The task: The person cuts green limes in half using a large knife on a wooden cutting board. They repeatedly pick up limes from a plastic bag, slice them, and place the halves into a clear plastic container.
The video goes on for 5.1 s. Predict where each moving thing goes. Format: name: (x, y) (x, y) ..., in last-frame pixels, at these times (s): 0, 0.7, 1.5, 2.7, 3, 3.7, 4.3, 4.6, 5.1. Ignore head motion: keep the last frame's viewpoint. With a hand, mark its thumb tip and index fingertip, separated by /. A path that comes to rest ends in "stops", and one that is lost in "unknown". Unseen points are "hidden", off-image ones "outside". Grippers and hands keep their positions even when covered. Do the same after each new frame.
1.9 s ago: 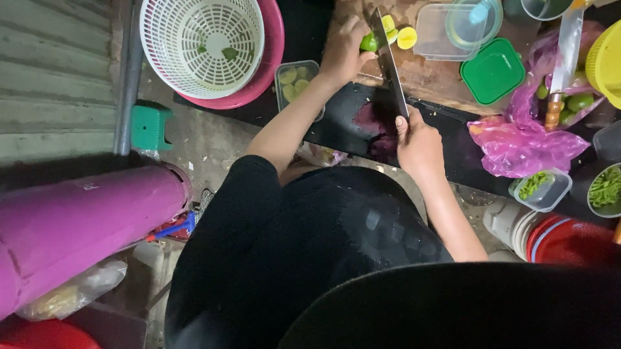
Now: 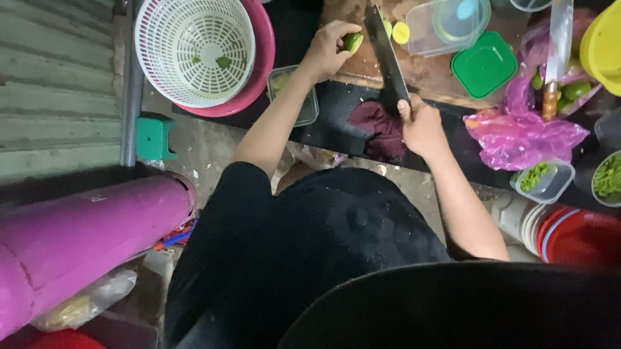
large kitchen knife: (389, 61) (382, 69) (373, 60) (382, 73) (379, 77) (367, 59) (360, 54) (421, 67) (435, 102)
green lime: (352, 42) (353, 43) (352, 43) (353, 47) (351, 51) (346, 51) (342, 52) (337, 97) hidden
left hand: (349, 52)/(360, 30) (359, 50)/(350, 40) (358, 48)/(344, 46) (360, 51)/(351, 47) (360, 56)/(347, 56) (356, 56)/(346, 57) (353, 52)/(344, 53) (341, 101)/(336, 92) (333, 166)/(332, 154)
right hand: (400, 100)/(401, 107) (397, 112)/(400, 102) (387, 99)/(388, 91) (398, 117)/(398, 107) (396, 121)/(397, 109) (384, 99)/(388, 98) (377, 92)/(380, 92) (435, 116)/(426, 112) (441, 150)/(431, 152)

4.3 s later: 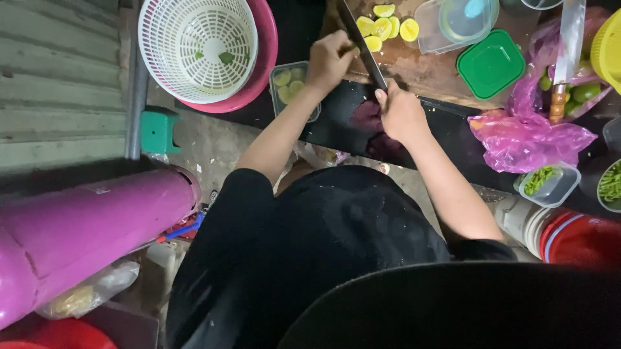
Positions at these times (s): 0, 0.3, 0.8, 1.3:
large kitchen knife: (365, 52) (426, 68) (439, 103) (421, 91)
green lime: (346, 49) (339, 96) hidden hidden
left hand: (357, 50)/(348, 50) (344, 99)/(339, 91) (334, 164)/(334, 151) (391, 35)/(374, 3)
right hand: (380, 91)/(383, 91) (438, 117)/(429, 113) (443, 152)/(433, 154) (429, 139)/(422, 138)

